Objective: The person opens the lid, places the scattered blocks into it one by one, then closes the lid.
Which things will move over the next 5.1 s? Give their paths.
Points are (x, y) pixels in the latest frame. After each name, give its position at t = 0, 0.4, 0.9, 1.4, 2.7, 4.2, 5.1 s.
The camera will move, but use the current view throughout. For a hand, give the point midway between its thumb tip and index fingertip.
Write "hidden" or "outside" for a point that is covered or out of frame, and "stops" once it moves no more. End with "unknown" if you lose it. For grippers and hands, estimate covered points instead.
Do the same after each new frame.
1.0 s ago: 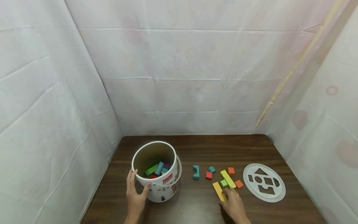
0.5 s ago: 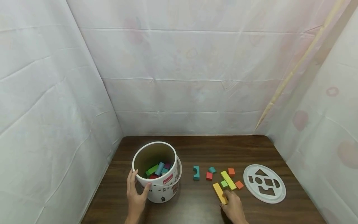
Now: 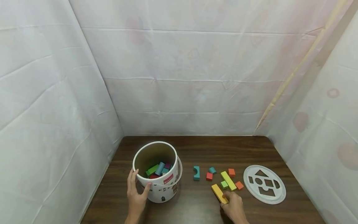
long yellow rectangular block: (219, 194) (217, 194) (214, 183) (211, 171) (202, 162) (179, 153) (167, 165)
right hand: (223, 205) (221, 202) (219, 192) (217, 179) (210, 171) (186, 160) (166, 164)

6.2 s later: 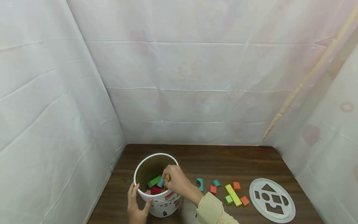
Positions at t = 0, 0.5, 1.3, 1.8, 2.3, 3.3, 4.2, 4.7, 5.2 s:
long yellow rectangular block: (167, 180) (164, 188) hidden hidden hidden hidden hidden hidden hidden
right hand: (162, 182) (162, 180) (176, 176) (189, 173) (196, 176) (197, 181) (197, 188) (197, 190) (199, 194)

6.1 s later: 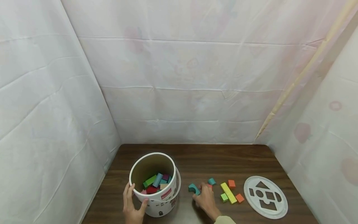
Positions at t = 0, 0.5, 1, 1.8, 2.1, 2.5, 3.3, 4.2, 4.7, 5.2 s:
teal arch block: (194, 189) (194, 189) (195, 190) (197, 184) (197, 183) (197, 181) (192, 175) (179, 170) (171, 170) (167, 174)
right hand: (197, 195) (196, 196) (196, 194) (197, 187) (197, 185) (196, 184) (193, 179) (181, 173) (172, 173) (166, 177)

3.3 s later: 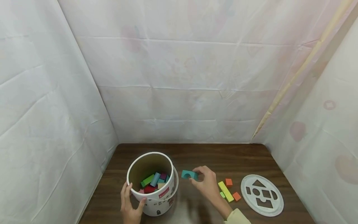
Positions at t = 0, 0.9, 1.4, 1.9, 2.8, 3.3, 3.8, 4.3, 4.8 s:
teal arch block: (190, 174) (177, 169) (169, 169) (165, 173) (164, 176) (164, 176) hidden hidden hidden
right hand: (190, 178) (179, 172) (169, 172) (163, 176) (159, 179) (158, 179) (159, 180) (162, 179) (170, 177)

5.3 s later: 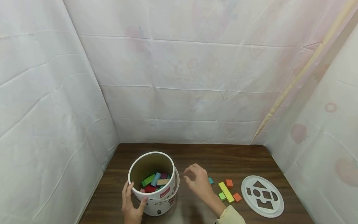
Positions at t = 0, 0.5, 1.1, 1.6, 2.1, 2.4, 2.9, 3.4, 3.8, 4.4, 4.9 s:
right hand: (183, 177) (194, 179) (201, 183) (205, 186) (206, 189) (205, 190) (205, 193) (204, 194) (202, 195) (204, 193) (203, 189)

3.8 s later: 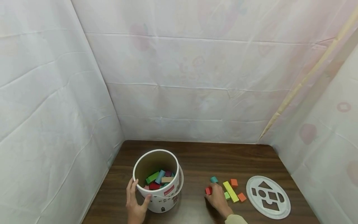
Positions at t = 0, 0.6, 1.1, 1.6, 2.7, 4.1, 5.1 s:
red cube block: (208, 191) (210, 188) (210, 186) (209, 181) (203, 172) (193, 167) (183, 165)
right hand: (206, 194) (208, 192) (207, 188) (205, 183) (199, 174) (189, 170) (178, 168)

